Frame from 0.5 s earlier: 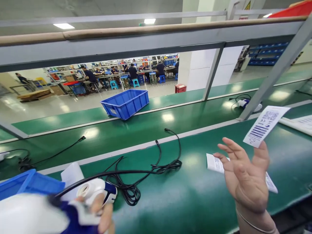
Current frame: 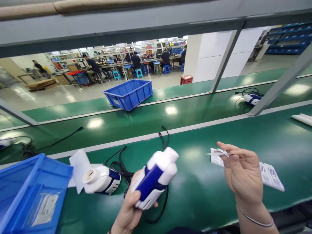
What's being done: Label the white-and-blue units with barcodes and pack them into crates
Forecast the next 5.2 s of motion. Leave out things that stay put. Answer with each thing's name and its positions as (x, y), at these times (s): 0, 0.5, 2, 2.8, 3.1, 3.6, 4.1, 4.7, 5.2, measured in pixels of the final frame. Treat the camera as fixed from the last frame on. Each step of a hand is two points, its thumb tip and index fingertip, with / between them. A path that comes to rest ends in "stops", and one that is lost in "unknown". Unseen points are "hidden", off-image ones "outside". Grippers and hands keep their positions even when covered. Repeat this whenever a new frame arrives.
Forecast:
white-and-blue pump with black cord: (154, 179) (174, 175) (176, 177) (176, 177) (176, 178) (176, 178) stops
white barcode label: (220, 152) (191, 184) (178, 187) (179, 186) (179, 188) (179, 187) (178, 187) (177, 186) (177, 185)
left hand: (138, 189)/(144, 170) (168, 182)/(162, 166) (170, 192)/(166, 172) (171, 189)/(166, 172) (169, 190)/(166, 173) (170, 190)/(166, 173) (170, 190)/(166, 174) (168, 189)/(164, 173) (167, 185)/(162, 172)
right hand: (232, 152)/(232, 154) (199, 175)/(200, 178) (186, 179)/(188, 181) (186, 179)/(188, 181) (186, 179)/(187, 182) (186, 178)/(188, 182) (186, 178)/(188, 182) (184, 177)/(185, 161) (190, 170)/(185, 165)

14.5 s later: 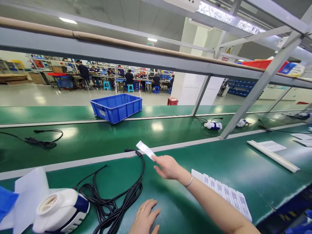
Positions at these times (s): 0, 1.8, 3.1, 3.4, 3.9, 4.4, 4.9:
white-and-blue pump with black cord: (213, 125) (194, 130) (161, 223) (162, 228) stops
white barcode label: (146, 150) (203, 117) (194, 228) outside outside outside outside
right hand: (156, 166)/(150, 156) (200, 132)/(202, 120) (201, 213)/(203, 213) (181, 228)/(184, 231) (177, 233)/outside stops

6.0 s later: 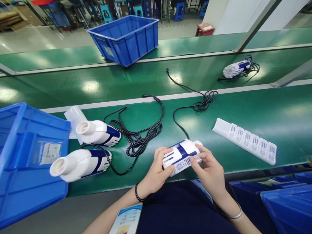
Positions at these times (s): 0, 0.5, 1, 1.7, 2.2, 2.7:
white-and-blue pump with black cord: (181, 156) (180, 156) (178, 154) (177, 154) (146, 178) (109, 206)
white barcode label: (183, 164) (182, 162) (180, 159) (179, 160) hidden hidden
left hand: (172, 166)/(172, 152) (170, 163)/(170, 150) (172, 159)/(167, 148) (176, 173)/(170, 145) unknown
right hand: (191, 157)/(193, 161) (197, 149)/(193, 146) (187, 150)/(193, 136) (191, 144)/(189, 138) (192, 93)/(199, 94) (152, 136)/(160, 127)

